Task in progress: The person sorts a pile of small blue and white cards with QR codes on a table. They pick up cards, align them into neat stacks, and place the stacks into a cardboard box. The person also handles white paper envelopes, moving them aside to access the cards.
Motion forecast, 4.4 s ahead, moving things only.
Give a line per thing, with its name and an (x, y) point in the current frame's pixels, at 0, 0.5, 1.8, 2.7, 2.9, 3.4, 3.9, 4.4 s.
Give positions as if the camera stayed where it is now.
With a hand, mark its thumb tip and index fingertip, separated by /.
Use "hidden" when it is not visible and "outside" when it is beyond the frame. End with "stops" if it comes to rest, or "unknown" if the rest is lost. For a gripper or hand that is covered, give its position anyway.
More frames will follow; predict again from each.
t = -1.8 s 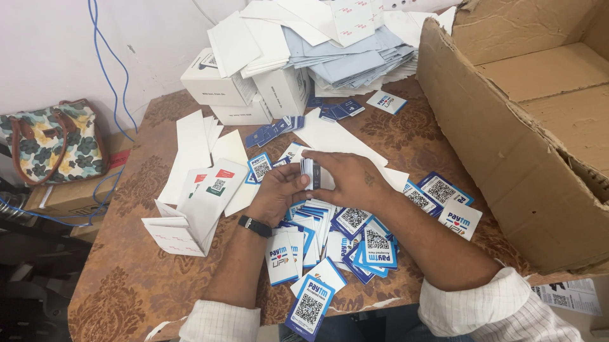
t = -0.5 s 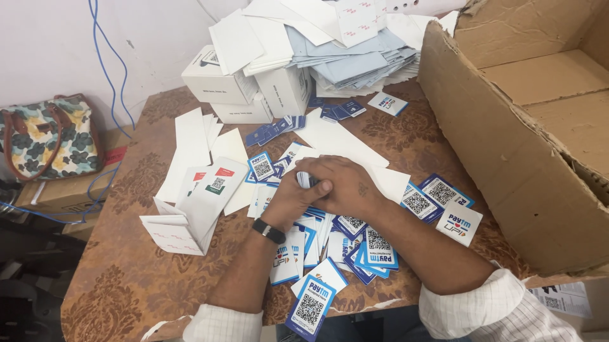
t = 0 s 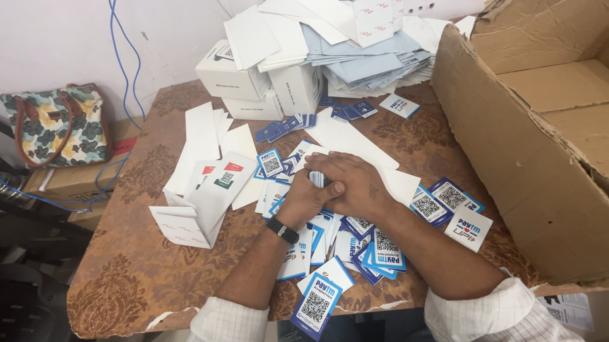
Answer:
stack of small dark blue cards: (318, 179) (341, 165) (339, 164) (339, 160) (337, 167) (335, 160) (333, 168) (330, 171)
left hand: (343, 188)/(333, 170) (289, 147)/(287, 140) (312, 164)/(315, 162) (309, 160)/(315, 143) (307, 154)/(314, 151) (315, 159)/(324, 161) (317, 168)/(316, 167) (317, 170)/(326, 166)
right hand: (322, 197)/(309, 162) (326, 177)/(336, 140) (333, 182)/(340, 146) (326, 182)/(338, 148) (327, 188)/(332, 152) (331, 178)/(336, 140) (323, 187)/(323, 140) (321, 197)/(321, 136)

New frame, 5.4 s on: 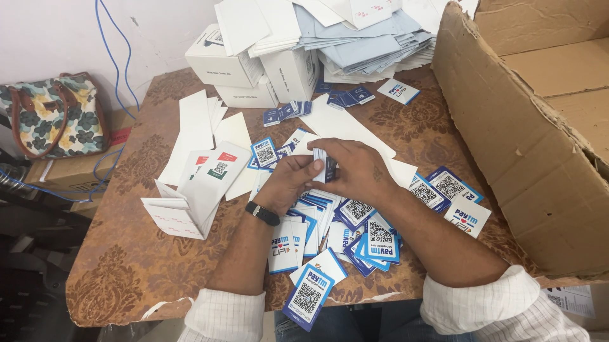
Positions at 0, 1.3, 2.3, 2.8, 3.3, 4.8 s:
left hand: (318, 163)/(327, 168) (306, 148)/(300, 146) (311, 163)/(308, 151) (314, 159)/(311, 144) (311, 161)/(308, 147) (309, 147)/(315, 141)
right hand: (311, 189)/(309, 145) (315, 180)/(319, 137) (313, 182)/(318, 142) (315, 178)/(325, 145) (314, 184)/(314, 144) (308, 192)/(307, 146)

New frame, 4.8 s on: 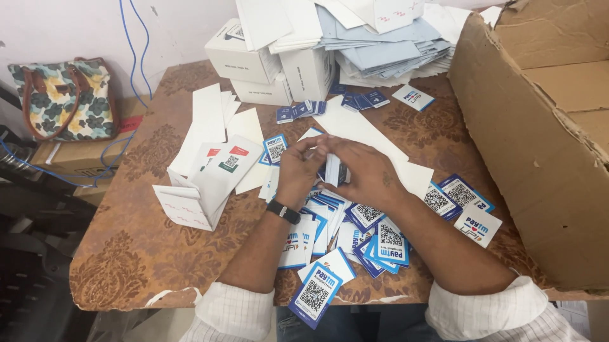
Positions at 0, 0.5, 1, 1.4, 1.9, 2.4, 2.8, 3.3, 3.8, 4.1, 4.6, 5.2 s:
stack of small dark blue cards: (334, 169) (333, 169) (354, 149) (429, 117) (420, 123) (379, 121) (347, 142) (352, 158) (343, 156) (344, 158) (341, 165) (355, 151)
small bunch of dark blue cards: (301, 111) (301, 111) (301, 111) (310, 107) (308, 112) (316, 117) (340, 149) hidden hidden hidden hidden hidden
left hand: (324, 143)/(329, 138) (339, 156)/(341, 159) (329, 145)/(337, 150) (304, 120)/(300, 106) (310, 125)/(304, 107) (309, 137)/(306, 117) (335, 162)/(342, 146) (342, 167)/(352, 158) (333, 160)/(341, 158) (334, 164)/(342, 161) (340, 166)/(345, 163) (324, 325)/(334, 233)
right hand: (320, 188)/(323, 142) (326, 186)/(321, 148) (339, 163)/(348, 131) (401, 109)/(427, 106) (414, 117)/(411, 119) (382, 123)/(377, 116) (358, 143)/(342, 126) (366, 147)/(345, 142) (324, 173)/(330, 133) (330, 179)/(334, 142) (325, 187)/(331, 142) (334, 159)/(352, 135)

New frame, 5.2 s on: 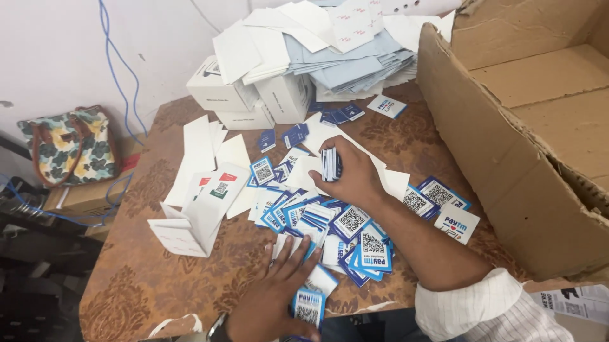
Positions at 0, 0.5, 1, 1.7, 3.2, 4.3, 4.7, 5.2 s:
stack of small dark blue cards: (331, 164) (329, 170) (329, 169) (330, 165) (315, 186) (312, 184) (304, 183) (315, 194)
pile of blue and white QR cards: (328, 231) (328, 230) (326, 227) (319, 220) (317, 228) stops
blue Paytm QR card: (307, 311) (298, 233) (311, 217) (327, 195) hidden hidden hidden hidden
left hand: (319, 338)/(319, 246) (319, 258)/(306, 191) (321, 234)/(305, 192) (329, 216)/(312, 162) (321, 183)/(324, 171) (326, 186)/(325, 169) (318, 178)/(323, 167) (302, 178)/(323, 168)
right hand: (312, 175)/(326, 150) (312, 181)/(320, 153) (312, 180)/(320, 153) (318, 179)/(321, 150) (307, 213)/(299, 169) (310, 207)/(297, 169) (310, 210)/(291, 163) (307, 212)/(293, 176)

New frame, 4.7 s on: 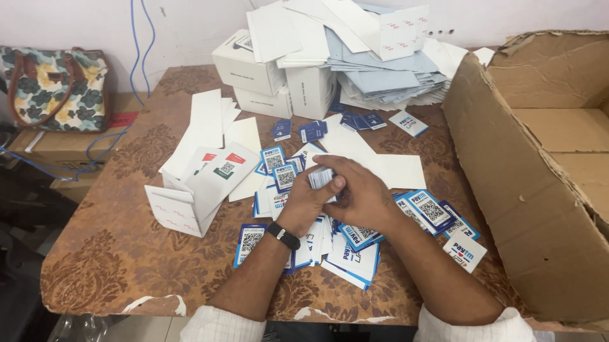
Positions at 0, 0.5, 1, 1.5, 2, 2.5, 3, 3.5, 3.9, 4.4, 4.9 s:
stack of small dark blue cards: (324, 181) (332, 194) (333, 193) (330, 191) (325, 192) (324, 198) (324, 200) (335, 213) (565, 262) outside outside
left hand: (341, 179)/(342, 168) (326, 176)/(340, 169) (331, 179)/(342, 172) (333, 179)/(342, 171) (296, 157)/(331, 169) (300, 163)/(326, 168) (308, 165)/(326, 178) (303, 167)/(334, 178) (521, 186)/(565, 220) outside outside
right hand: (325, 210)/(318, 157) (320, 211)/(315, 171) (321, 207)/(317, 171) (319, 207)/(318, 166) (322, 210)/(313, 168) (318, 212)/(312, 170) (317, 210)/(312, 176) (345, 217)/(342, 187) (527, 259)/(564, 207) outside outside

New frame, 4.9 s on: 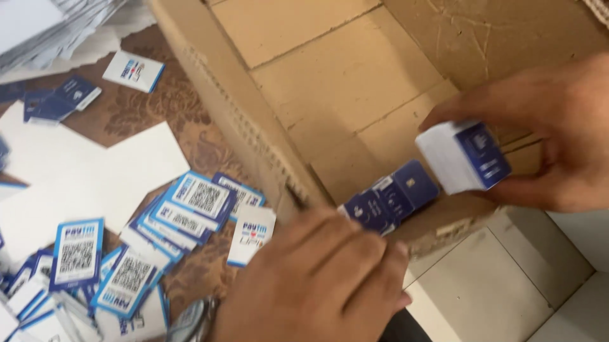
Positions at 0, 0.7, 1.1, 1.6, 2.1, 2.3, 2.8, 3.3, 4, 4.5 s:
stack of small dark blue cards: (463, 157) (441, 155) (430, 155) (425, 149) (419, 156) (421, 158) (436, 179) (436, 179) hidden hidden
left hand: (407, 298)/(396, 257) (360, 251)/(365, 247) (351, 264)/(356, 260) (347, 264)/(353, 260) (351, 264)/(357, 260) (357, 262)/(363, 258) unknown
right hand: (468, 187)/(421, 119) (468, 162)/(438, 146) (452, 155)/(422, 145) (446, 154)/(408, 128) (435, 160)/(422, 153) (436, 161)/(420, 151) (439, 145)/(424, 132) outside/(280, 287) (18, 121)/outside (36, 106)/(4, 80)

